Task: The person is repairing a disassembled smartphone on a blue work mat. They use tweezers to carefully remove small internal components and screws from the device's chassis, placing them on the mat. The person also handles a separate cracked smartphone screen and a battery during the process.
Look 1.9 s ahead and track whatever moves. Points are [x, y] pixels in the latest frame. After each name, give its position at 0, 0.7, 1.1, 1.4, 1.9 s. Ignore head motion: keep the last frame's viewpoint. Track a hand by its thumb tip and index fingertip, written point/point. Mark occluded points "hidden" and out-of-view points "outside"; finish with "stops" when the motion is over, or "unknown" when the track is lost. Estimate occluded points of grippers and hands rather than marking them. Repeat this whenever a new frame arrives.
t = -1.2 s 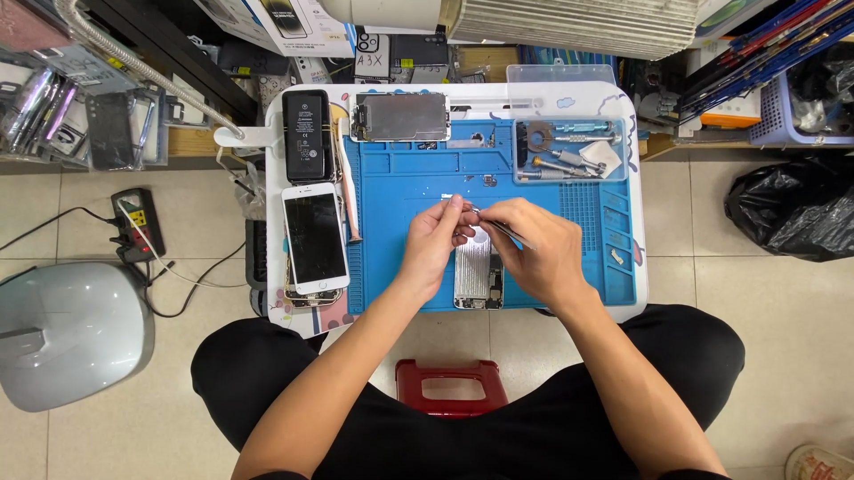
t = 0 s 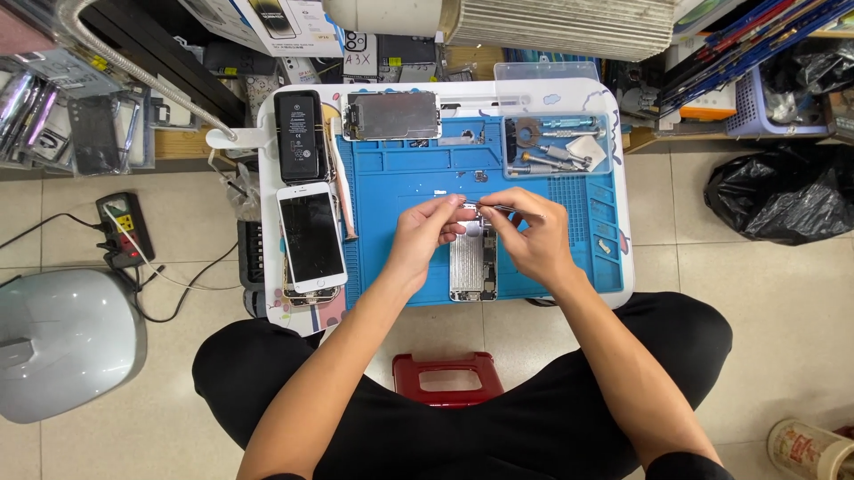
metal tweezers: [504, 211] [527, 233] [522, 233] [517, 229] [536, 203]
tiny phone component: [470, 205] [487, 224] [481, 221] [481, 218] [495, 201]
left hand: [456, 198]/[465, 199] [476, 223]/[481, 216] [470, 220]/[474, 215] [468, 221]/[474, 217] [510, 287]/[476, 219]
right hand: [484, 205]/[478, 204] [506, 224]/[501, 226] [499, 225]/[493, 226] [498, 224]/[492, 224] [518, 202]/[514, 199]

